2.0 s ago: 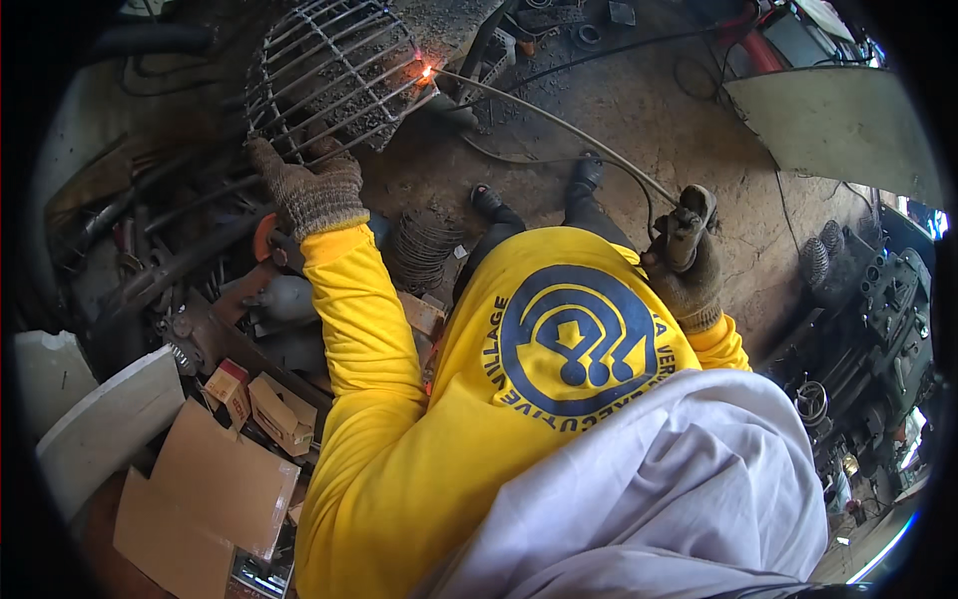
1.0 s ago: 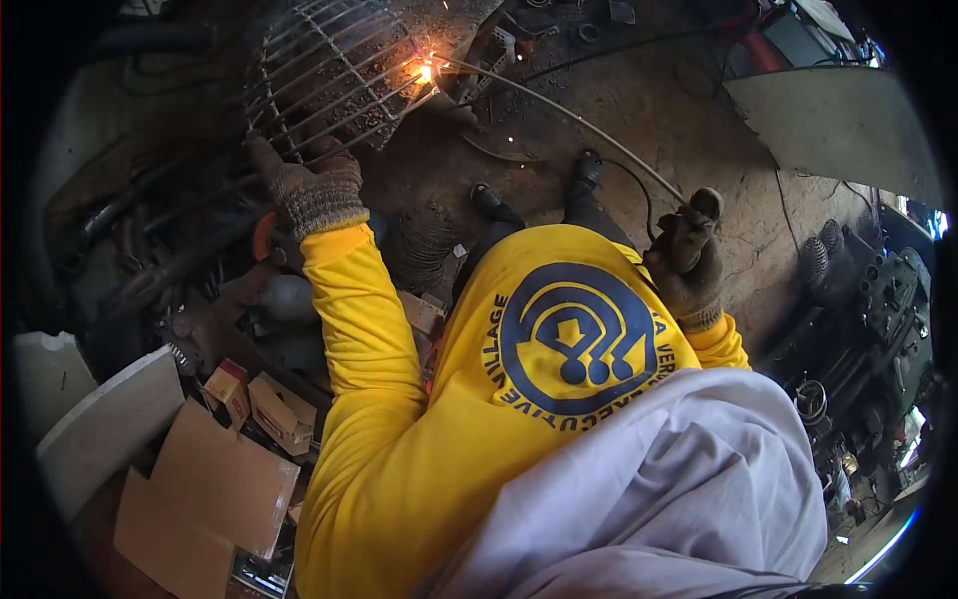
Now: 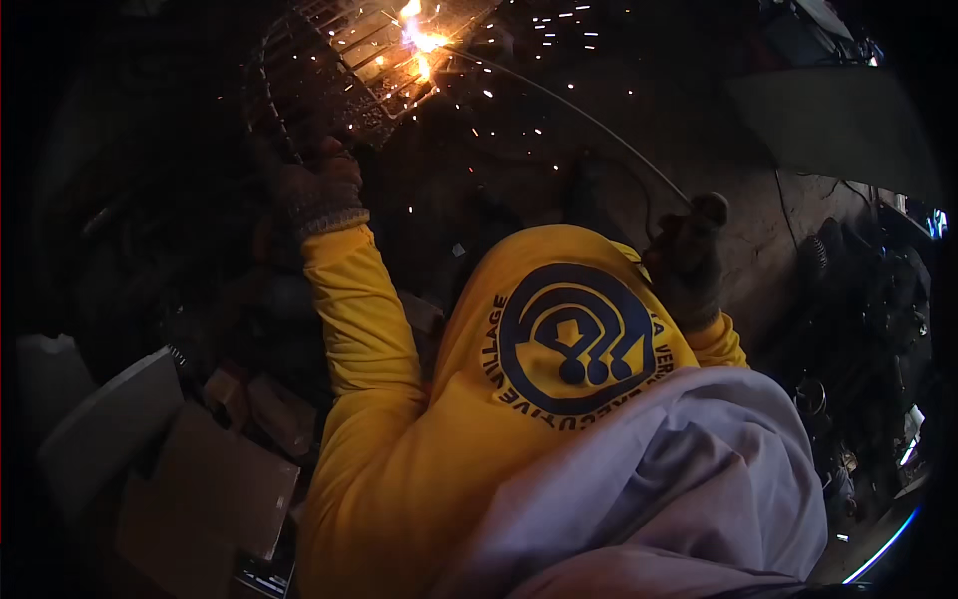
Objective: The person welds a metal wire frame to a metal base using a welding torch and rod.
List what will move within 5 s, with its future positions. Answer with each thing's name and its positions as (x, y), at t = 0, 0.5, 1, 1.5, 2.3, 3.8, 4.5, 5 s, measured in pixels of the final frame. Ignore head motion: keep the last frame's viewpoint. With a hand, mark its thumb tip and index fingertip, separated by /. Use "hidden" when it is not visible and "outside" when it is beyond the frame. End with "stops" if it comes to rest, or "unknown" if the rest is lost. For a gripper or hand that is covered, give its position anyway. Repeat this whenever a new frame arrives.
dome-shaped metal wire frame: (335, 78) (334, 77) (336, 77) (335, 78) (335, 81) (314, 87) (266, 98) (302, 77)
welding electrode holder with rod: (699, 229) (689, 223) (685, 222) (702, 225) (682, 220) (726, 200) (709, 180) (700, 184)
left hand: (247, 136)/(274, 109) (246, 138)/(272, 122) (244, 140)/(272, 118) (247, 143)/(277, 122) (243, 140)/(269, 120) (243, 170)/(269, 163) (197, 211)/(213, 180) (213, 159)/(247, 106)
right hand: (646, 250)/(673, 210) (648, 252)/(660, 220) (645, 256)/(658, 220) (650, 250)/(667, 216) (644, 255)/(655, 219) (676, 231)/(690, 199) (662, 217)/(673, 185) (654, 222)/(668, 189)

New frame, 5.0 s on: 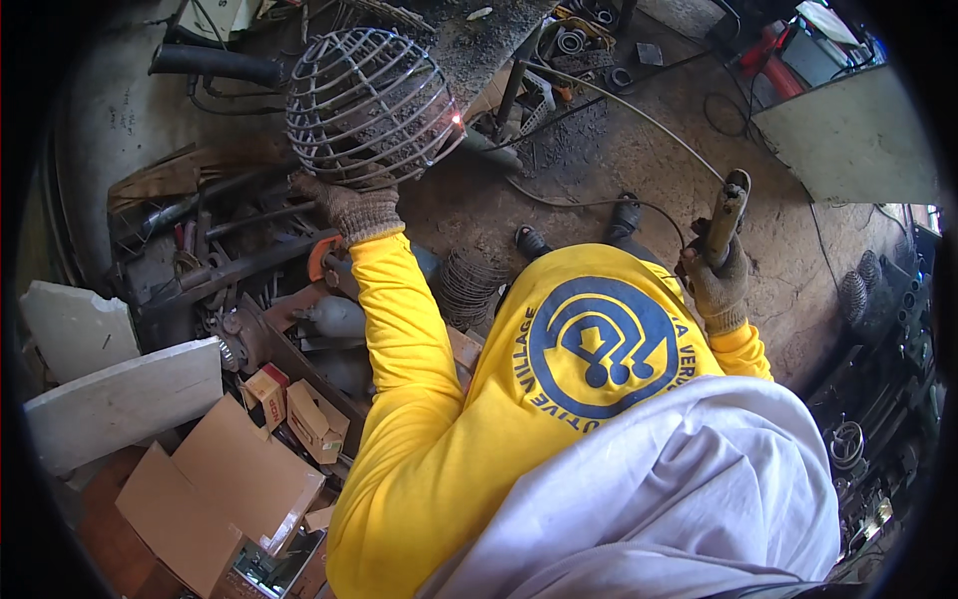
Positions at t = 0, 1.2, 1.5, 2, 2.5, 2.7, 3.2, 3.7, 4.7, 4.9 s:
dome-shaped metal wire frame: (371, 109) (369, 124) (359, 136) (392, 123) (412, 104) (370, 105) (371, 118) (381, 122) (363, 149) (363, 149)
welding electrode holder with rod: (728, 214) (744, 186) (736, 184) (799, 168) (797, 176) (791, 182) (756, 193) (736, 196) (730, 190) (739, 207)
left hand: (289, 169)/(321, 129) (301, 172)/(331, 143) (297, 186)/(328, 158) (319, 178)/(353, 140) (319, 169)/(359, 127) (299, 180)/(330, 128) (305, 186)/(333, 142) (319, 176)/(349, 158) (310, 206)/(337, 152) (310, 205)/(342, 149)
right hand: (686, 253)/(699, 222) (709, 225)/(718, 196) (703, 229)/(711, 194) (733, 197)/(762, 165) (733, 207)/(758, 173) (729, 215)/(754, 181) (703, 236)/(726, 202) (687, 244)/(707, 209) (696, 239)/(707, 195) (694, 252)/(703, 214)

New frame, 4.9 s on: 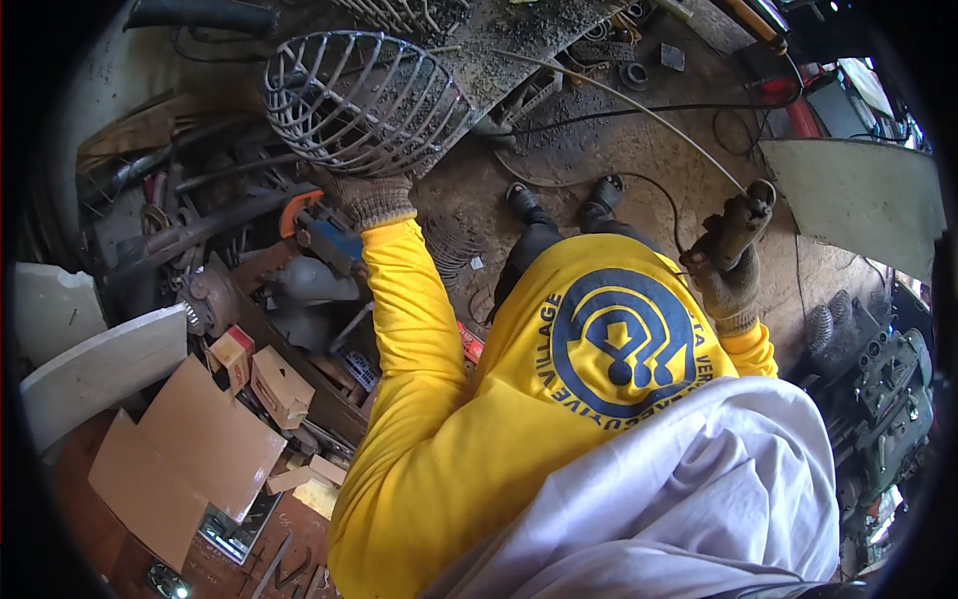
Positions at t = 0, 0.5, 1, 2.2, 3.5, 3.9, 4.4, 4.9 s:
dome-shaped metal wire frame: (365, 102) (383, 100) (384, 103) (386, 101) hidden hidden (392, 102) (393, 103)
welding electrode holder with rod: (744, 222) (711, 218) (710, 218) (735, 226) (705, 211) stops
left hand: (300, 157)/(342, 100) (312, 157)/(356, 111) (314, 163)/(359, 123) (330, 155)/(361, 133) (329, 168)/(366, 140) stops
right hand: (694, 255)/(707, 221) (661, 255)/(673, 218) (658, 254)/(668, 215) (669, 248)/(688, 207) (650, 238)/(673, 208) (662, 237)/(675, 203) (663, 236)/(687, 194) (653, 240)/(668, 207)

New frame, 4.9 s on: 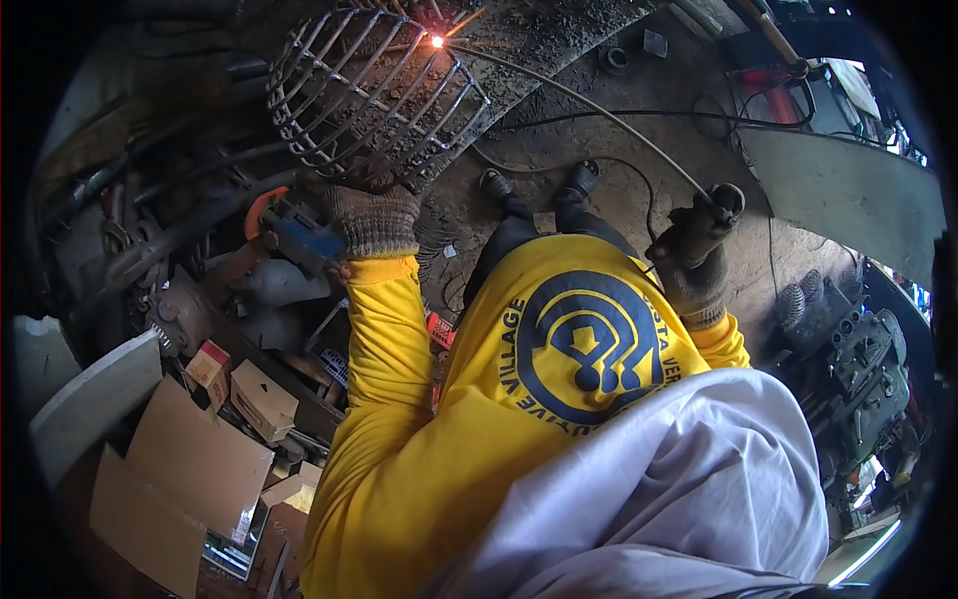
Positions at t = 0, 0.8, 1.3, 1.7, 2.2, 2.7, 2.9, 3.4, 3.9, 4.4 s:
left hand: (303, 170)/(344, 142) (306, 152)/(334, 144) (299, 167)/(337, 116) (299, 173)/(347, 143) (309, 161)/(343, 156) (297, 177)/(348, 132) (291, 177)/(355, 119) (293, 177)/(350, 115) (302, 176)/(349, 127) (311, 166)/(346, 136)
right hand: (658, 248)/(673, 214) (656, 249)/(693, 202) (657, 252)/(673, 219) (654, 245)/(677, 210) (661, 249)/(700, 201) (663, 259)/(680, 221) (663, 262)/(678, 228) (660, 264)/(674, 232) (655, 259)/(678, 221) (662, 249)/(684, 209)

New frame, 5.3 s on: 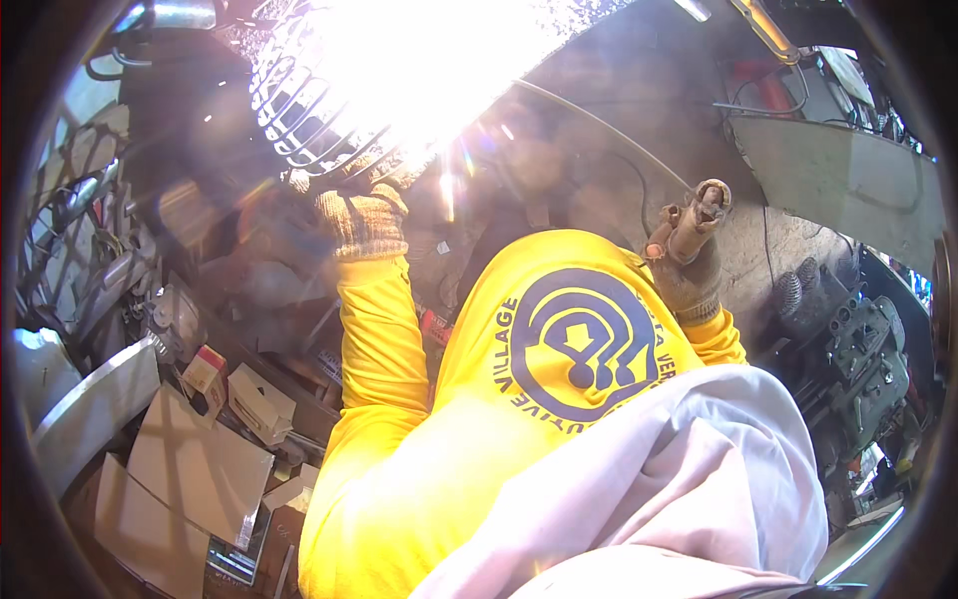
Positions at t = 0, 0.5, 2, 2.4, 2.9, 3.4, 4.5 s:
welding electrode holder with rod: (699, 219) (711, 217) (706, 214) (728, 206) (728, 211) (706, 226) (704, 222)
left hand: (294, 164)/(336, 140) (297, 150)/(324, 142) (295, 162)/(322, 147) (291, 164)/(325, 141) (280, 170)/(319, 114) (277, 173)/(324, 134) (287, 177)/(327, 139)
right hand: (646, 248)/(667, 213) (656, 240)/(693, 195) (651, 243)/(679, 202) (671, 236)/(697, 193) (669, 241)/(690, 206) (657, 258)/(675, 229) (656, 253)/(672, 236)

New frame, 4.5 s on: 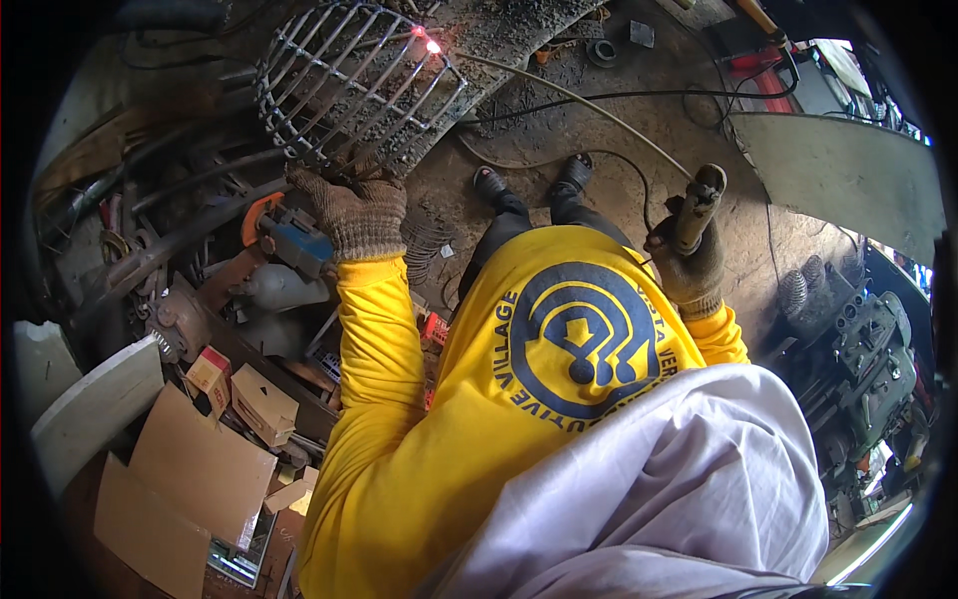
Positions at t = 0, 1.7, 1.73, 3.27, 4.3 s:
right hand: (652, 240)/(667, 222) (657, 234)/(672, 199) (658, 236)/(671, 200) (657, 238)/(669, 204) (648, 233)/(665, 193)

